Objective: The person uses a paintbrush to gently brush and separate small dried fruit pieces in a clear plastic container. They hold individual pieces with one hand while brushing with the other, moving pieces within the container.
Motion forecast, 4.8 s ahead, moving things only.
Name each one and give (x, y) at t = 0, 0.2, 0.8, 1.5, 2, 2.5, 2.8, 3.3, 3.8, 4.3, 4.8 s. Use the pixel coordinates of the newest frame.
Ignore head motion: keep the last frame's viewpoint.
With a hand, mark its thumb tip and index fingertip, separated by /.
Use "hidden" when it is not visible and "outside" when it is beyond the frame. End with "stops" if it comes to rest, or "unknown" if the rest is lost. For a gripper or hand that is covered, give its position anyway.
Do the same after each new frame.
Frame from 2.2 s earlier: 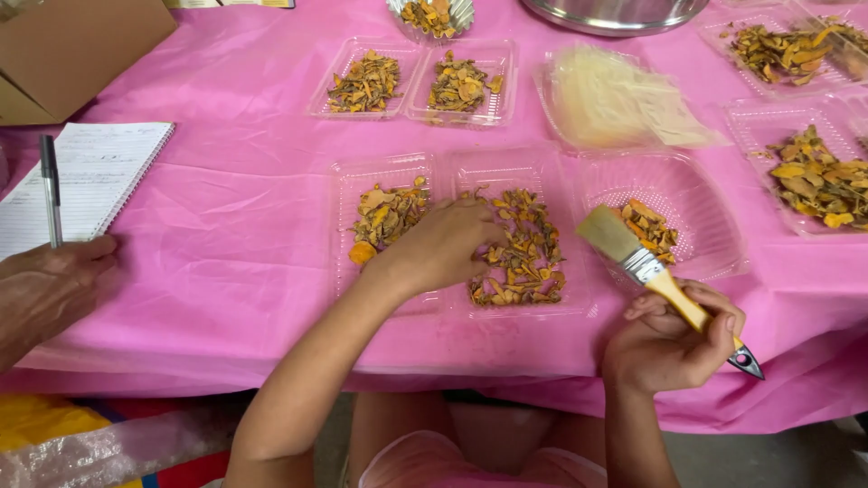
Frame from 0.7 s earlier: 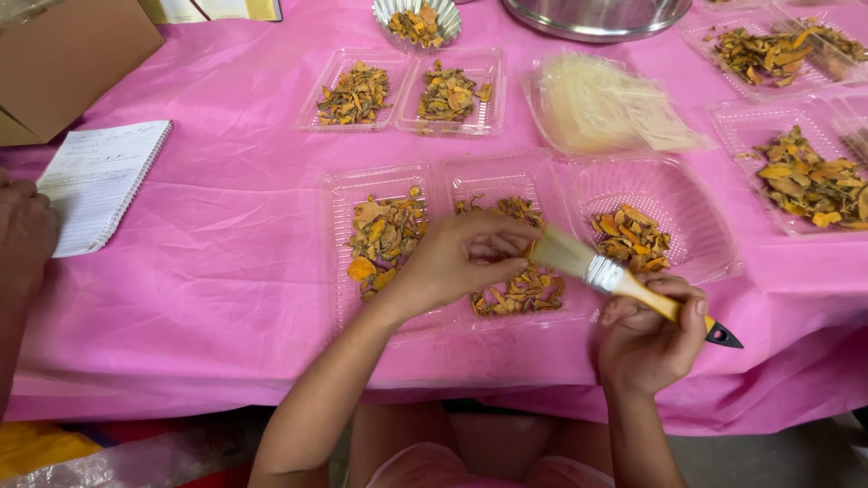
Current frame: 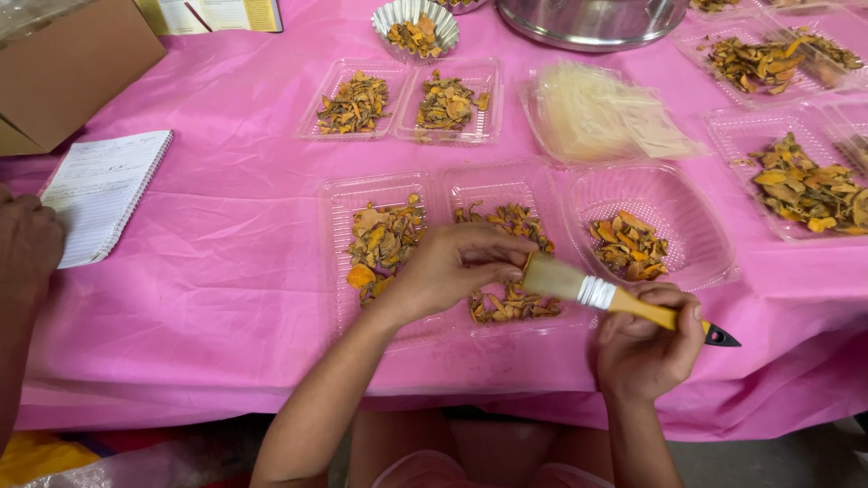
yellow-handled paintbrush: (617, 300) (608, 310) (621, 291) (608, 311) (607, 310) (606, 316) (615, 304) (616, 299) (615, 299) (605, 310) (605, 301)
left hand: (516, 274)/(535, 246) (517, 272)/(532, 245) (517, 274)/(531, 245) (513, 270)/(532, 247) (510, 272)/(531, 248) (512, 269)/(531, 248) (514, 273)/(530, 246) (514, 273)/(531, 247) (513, 272)/(528, 246) (509, 269)/(527, 244) (509, 269)/(511, 254)
right hand: (695, 310)/(649, 306) (685, 311)/(636, 312) (693, 316)/(655, 305) (679, 321)/(638, 319) (680, 322)/(637, 319) (683, 327)/(640, 326) (693, 328)/(655, 321) (691, 325)/(654, 316) (690, 325)/(654, 316) (678, 320)/(636, 317) (679, 319)/(638, 313)

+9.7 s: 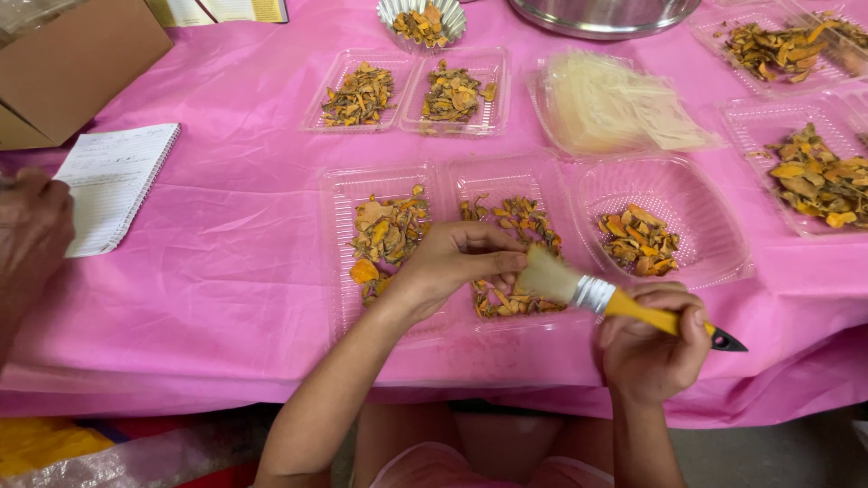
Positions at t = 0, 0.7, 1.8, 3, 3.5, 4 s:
yellow-handled paintbrush: (616, 301) (612, 306) (605, 321) (652, 299) (629, 312) (626, 314)
small dried orange fruit piece: (529, 253) (529, 255) (529, 260) (691, 250) stops
left hand: (521, 263)/(524, 255) (525, 264)/(525, 258) (524, 269)/(526, 259) (483, 267)/(507, 245) (498, 312)/(503, 307) (505, 273)/(500, 282)
right hand: (695, 316)/(651, 310) (694, 316)/(648, 312) (687, 319)/(634, 320) (728, 342)/(691, 321) (712, 341)/(669, 332) (710, 340)/(664, 332)

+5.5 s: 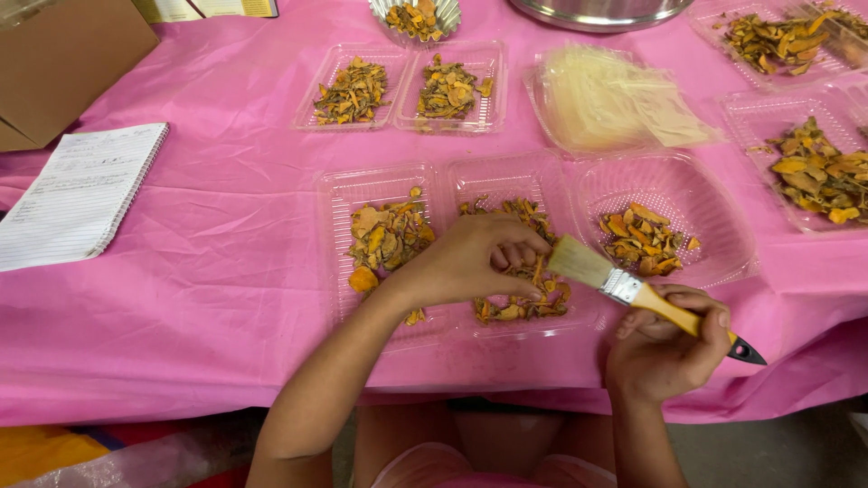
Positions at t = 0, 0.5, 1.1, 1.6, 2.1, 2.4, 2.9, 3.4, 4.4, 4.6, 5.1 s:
yellow-handled paintbrush: (642, 294) (636, 285) (620, 305) (639, 282) (630, 290) (627, 292) (617, 309) (614, 305) (626, 284) (611, 311) (637, 284)
small dried orange fruit piece: (541, 270) (537, 265) (536, 257) (538, 257) (536, 257) (535, 254) (533, 256) (534, 254) (534, 255) (531, 255) (534, 241)
left hand: (538, 296)/(548, 262) (536, 289)/(547, 250) (537, 280)/(549, 236) (540, 286)/(553, 240) (539, 287)/(547, 238) (537, 283)/(543, 236) (533, 281)/(547, 238) (528, 277)/(544, 237) (531, 279)/(540, 238) (522, 276)/(544, 237) (533, 261)/(555, 222)
right hand: (719, 317)/(678, 311) (708, 311)/(671, 299) (696, 315)/(648, 313) (705, 320)/(678, 298) (688, 335)/(665, 308) (681, 348)/(659, 312) (675, 355)/(643, 324) (671, 343)/(645, 317) (678, 334)/(657, 306) (676, 342)/(642, 320) (691, 333)/(669, 303)

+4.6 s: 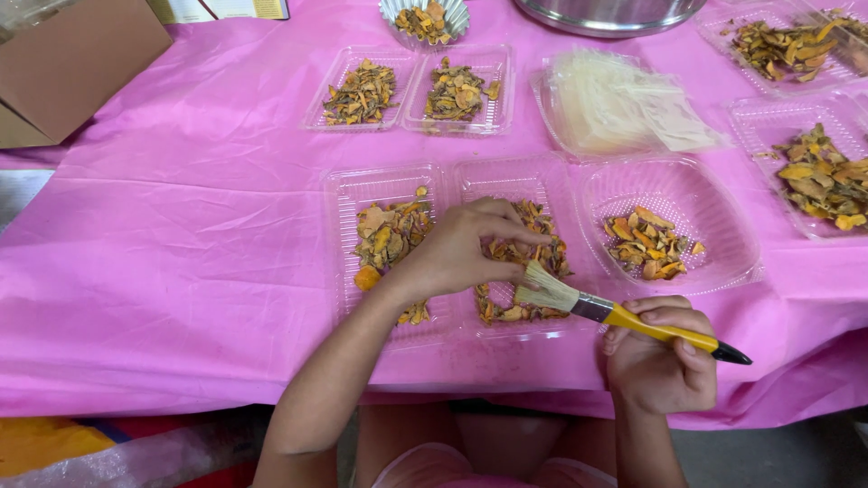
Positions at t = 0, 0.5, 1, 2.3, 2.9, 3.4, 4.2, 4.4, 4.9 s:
yellow-handled paintbrush: (616, 314) (642, 288) (629, 293) (619, 311) (603, 321) (613, 321) (644, 305) (641, 305) (630, 306)
small dried orange fruit piece: (537, 258) (541, 243) (545, 244) (540, 246) (539, 240) (538, 237) (538, 242) (543, 251) (542, 248)
left hand: (527, 278)/(551, 240) (539, 263)/(562, 225) (541, 263)/(556, 218) (534, 248)/(537, 245) (531, 243)/(535, 239) (530, 246)/(556, 225) (535, 260)/(550, 225) (538, 269)/(559, 236) (539, 268)/(556, 238)
right hand: (681, 346)/(647, 324) (697, 338)/(674, 307) (687, 337)/(662, 310) (692, 346)/(653, 325) (677, 343)/(636, 328) (688, 341)/(651, 327) (713, 342)/(679, 319) (712, 338)/(676, 315) (698, 337)/(662, 317)

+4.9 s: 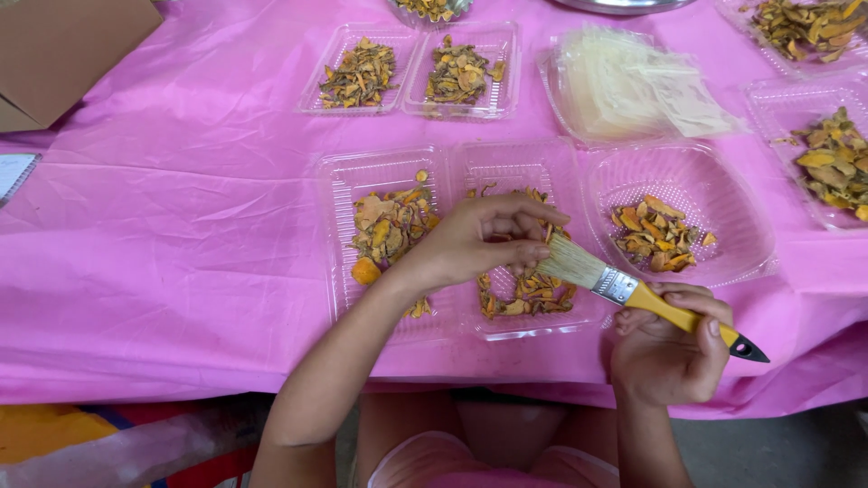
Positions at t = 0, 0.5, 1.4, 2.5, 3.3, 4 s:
yellow-handled paintbrush: (639, 294) (627, 299) (638, 296) (638, 297) (624, 307) (618, 307)
left hand: (545, 255)/(564, 223) (544, 250)/(567, 223) (540, 244)/(535, 236) (540, 251)/(548, 235) (539, 247)/(550, 232) (537, 243)/(550, 224)
right hand: (710, 326)/(673, 305) (702, 327)/(665, 314) (711, 327)/(675, 308) (713, 326)/(676, 310) (706, 337)/(662, 319) (695, 331)/(652, 316)

